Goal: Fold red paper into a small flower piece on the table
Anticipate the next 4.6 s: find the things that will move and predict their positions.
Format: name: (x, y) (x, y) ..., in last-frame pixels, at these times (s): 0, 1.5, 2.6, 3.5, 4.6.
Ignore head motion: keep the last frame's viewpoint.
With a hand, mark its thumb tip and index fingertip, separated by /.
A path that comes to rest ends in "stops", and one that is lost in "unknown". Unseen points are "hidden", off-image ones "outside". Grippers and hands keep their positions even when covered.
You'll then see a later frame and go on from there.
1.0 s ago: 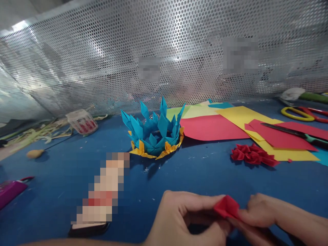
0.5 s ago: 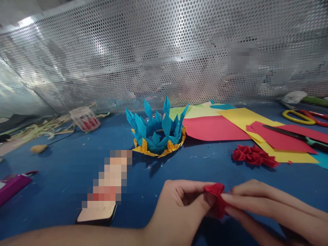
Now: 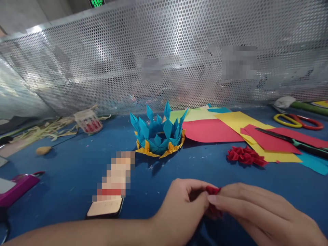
small folded red paper flower piece: (213, 200) (207, 185) (208, 186) (213, 197) (217, 193)
left hand: (218, 196)/(227, 199) (214, 195)/(221, 181) (214, 181)/(220, 177) (244, 218)/(219, 205) (231, 195)/(211, 184)
right hand: (231, 206)/(211, 202) (219, 180)/(224, 183) (227, 192)/(234, 210) (231, 193)/(257, 216) unknown

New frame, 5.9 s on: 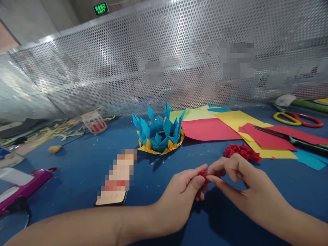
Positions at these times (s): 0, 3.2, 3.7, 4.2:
small folded red paper flower piece: (203, 178) (213, 202) (255, 150) (257, 167)
left hand: (209, 173)/(217, 177) (213, 180)/(201, 221) (191, 156)/(186, 138) (157, 146)/(159, 129)
right hand: (214, 170)/(234, 182) (244, 222)/(228, 232) (241, 145)/(235, 149) (250, 166)/(244, 163)

